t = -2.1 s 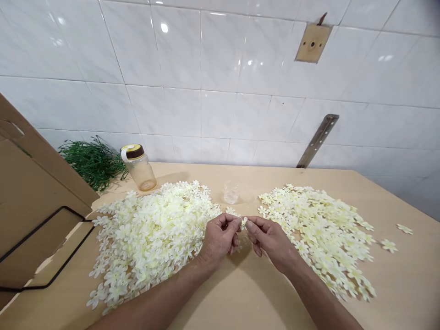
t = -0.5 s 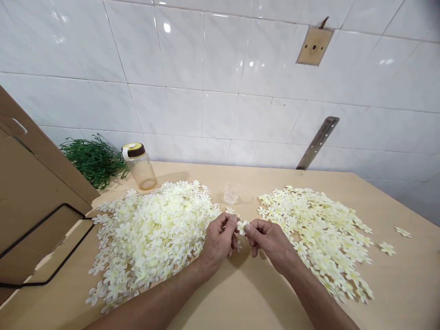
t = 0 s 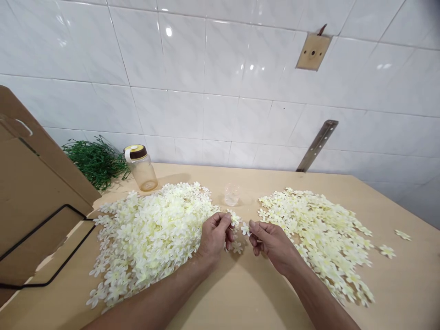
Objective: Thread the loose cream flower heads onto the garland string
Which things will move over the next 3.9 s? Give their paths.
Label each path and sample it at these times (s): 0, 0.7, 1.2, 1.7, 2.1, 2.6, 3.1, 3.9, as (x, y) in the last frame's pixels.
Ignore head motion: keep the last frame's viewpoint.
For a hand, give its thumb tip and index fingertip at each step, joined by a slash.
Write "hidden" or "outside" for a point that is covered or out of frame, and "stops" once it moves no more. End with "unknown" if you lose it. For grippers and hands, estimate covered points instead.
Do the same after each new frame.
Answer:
cream flower head stack: (245, 228) (243, 225) (244, 229) (244, 227) (234, 221) (245, 225) (245, 230) (236, 220)
left hand: (234, 214)/(233, 226) (240, 220)/(239, 228) (241, 222)/(242, 231) (237, 217)/(236, 229) (231, 211)/(230, 222) (242, 221)/(240, 231) (242, 221)/(243, 236) (234, 213)/(233, 225)
right hand: (250, 222)/(254, 240) (248, 225)/(240, 226) (245, 231)/(251, 242) (251, 222)/(251, 239) (246, 228)/(242, 228) (245, 227)/(244, 236) (245, 230)/(251, 243) (245, 229)/(241, 224)

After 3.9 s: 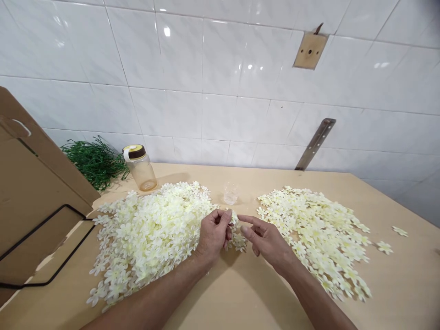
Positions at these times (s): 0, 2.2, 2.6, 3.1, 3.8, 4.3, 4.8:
cream flower head stack: (234, 218) (235, 219) (240, 225) (243, 227) (242, 227) (236, 216) (242, 224)
left hand: (232, 211)/(231, 223) (232, 211)/(232, 225) (239, 218)/(240, 224) (243, 220)/(242, 230) (241, 219)/(239, 228) (234, 210)/(232, 219) (239, 217)/(236, 225)

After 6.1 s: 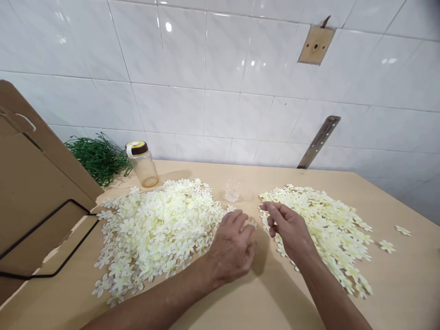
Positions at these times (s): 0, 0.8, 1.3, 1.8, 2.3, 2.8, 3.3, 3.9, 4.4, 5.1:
left hand: (250, 239)/(254, 227) (259, 246)/(263, 249) (273, 276)/(268, 281) (264, 259)/(266, 263) (277, 290)/(275, 301) (272, 281)/(268, 291) (271, 272)/(272, 277) (249, 218)/(244, 228) (248, 219)/(244, 228) (244, 214)/(243, 220)
right hand: (267, 206)/(261, 207) (251, 229)/(245, 226) (268, 225)/(267, 220) (270, 212)/(274, 223) (255, 222)/(247, 209) (277, 232)/(275, 223) (277, 221)/(278, 221) (249, 232)/(246, 219) (250, 225)/(247, 229) (248, 222)/(246, 227)

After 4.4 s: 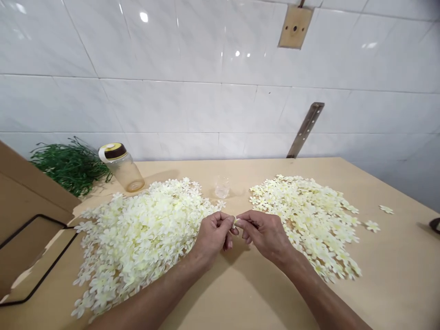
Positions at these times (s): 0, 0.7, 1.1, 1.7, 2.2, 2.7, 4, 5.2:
cream flower head stack: (235, 222) (233, 218) (235, 224) (234, 225) (239, 218) (242, 225) (246, 226) (248, 212)
left hand: (237, 216)/(234, 226) (232, 212)/(233, 218) (235, 214)/(235, 224) (236, 216)/(235, 222) (239, 215)/(239, 226) (240, 219)/(239, 232) (240, 228)/(245, 224) (232, 222)/(236, 212)
right hand: (239, 222)/(237, 226) (237, 219)/(236, 224) (235, 222)/(235, 223) (237, 218)/(236, 223) (244, 217)/(239, 212) (245, 223)/(237, 218) (250, 226)/(240, 224) (247, 215)/(243, 211)

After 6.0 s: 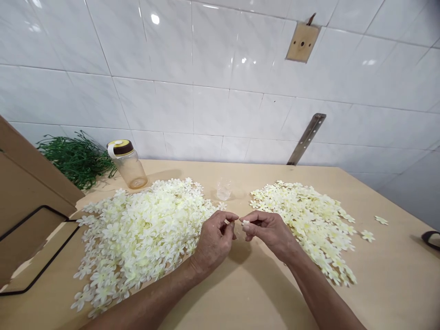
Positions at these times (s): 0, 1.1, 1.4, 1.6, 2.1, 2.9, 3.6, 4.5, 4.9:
cream flower head stack: (245, 223) (234, 226) (239, 222) (240, 221) (243, 222) (243, 229) (238, 222) stops
left hand: (232, 224)/(238, 220) (233, 222)/(235, 216) (231, 221)/(234, 216) (231, 221)/(234, 216) (240, 221)/(243, 220) (244, 222)/(246, 225) (239, 218)/(239, 226) (240, 223)/(238, 233) (238, 222)/(240, 231)
right hand: (244, 226)/(242, 224) (237, 225)/(235, 231) (237, 222)/(232, 223) (242, 220)/(241, 232) (246, 213)/(248, 236) (244, 217)/(248, 242) (238, 225)/(240, 223) (240, 228)/(237, 221) (242, 225)/(236, 224)

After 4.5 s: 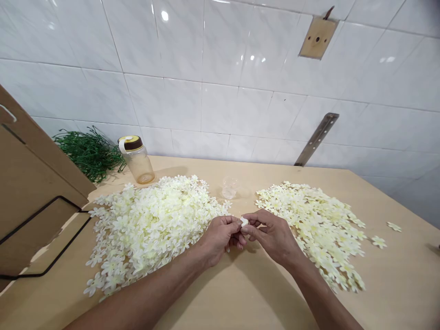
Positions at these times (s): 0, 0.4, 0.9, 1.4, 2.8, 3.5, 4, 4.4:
right hand: (245, 227)/(243, 220) (248, 224)/(242, 223) (249, 222)/(248, 215) (247, 221)/(245, 223) (248, 223)/(246, 224) (251, 222)/(250, 234) (250, 220)/(248, 229) (250, 222)/(248, 229)

